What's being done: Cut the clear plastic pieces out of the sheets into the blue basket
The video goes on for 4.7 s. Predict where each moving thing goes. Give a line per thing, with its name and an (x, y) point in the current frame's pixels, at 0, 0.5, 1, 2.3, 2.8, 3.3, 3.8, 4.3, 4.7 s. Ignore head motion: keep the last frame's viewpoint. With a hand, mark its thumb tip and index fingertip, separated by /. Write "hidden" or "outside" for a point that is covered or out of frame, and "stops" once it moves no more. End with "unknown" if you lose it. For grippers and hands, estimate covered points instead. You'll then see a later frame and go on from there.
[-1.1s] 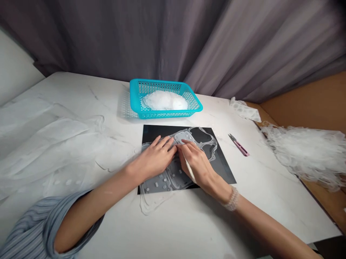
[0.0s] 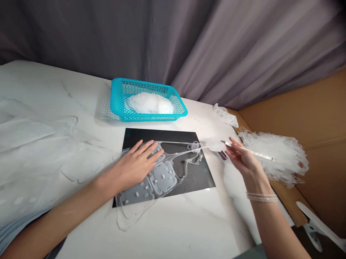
white craft knife: (249, 151) (242, 156) (206, 158) (210, 155) (220, 158) (226, 152) (218, 157) (221, 152) (222, 153)
clear studded plastic piece: (215, 145) (186, 150) (167, 161) (163, 152) (167, 152) (174, 143) (168, 153) stops
left hand: (152, 160)/(162, 150) (171, 139)/(181, 154) (179, 161)/(180, 158) (164, 137)/(171, 135) (163, 137)/(174, 137) (158, 133)/(171, 138) (164, 148)/(173, 139) (167, 147)/(175, 140) (166, 145)/(171, 142)
right hand: (230, 139)/(231, 136) (212, 148)/(201, 141) (179, 151)/(198, 152) (181, 142)/(198, 147) (183, 145)/(202, 151) (188, 138)/(206, 146) (186, 142)/(205, 151) (183, 146)/(203, 148) (183, 145)/(203, 147)

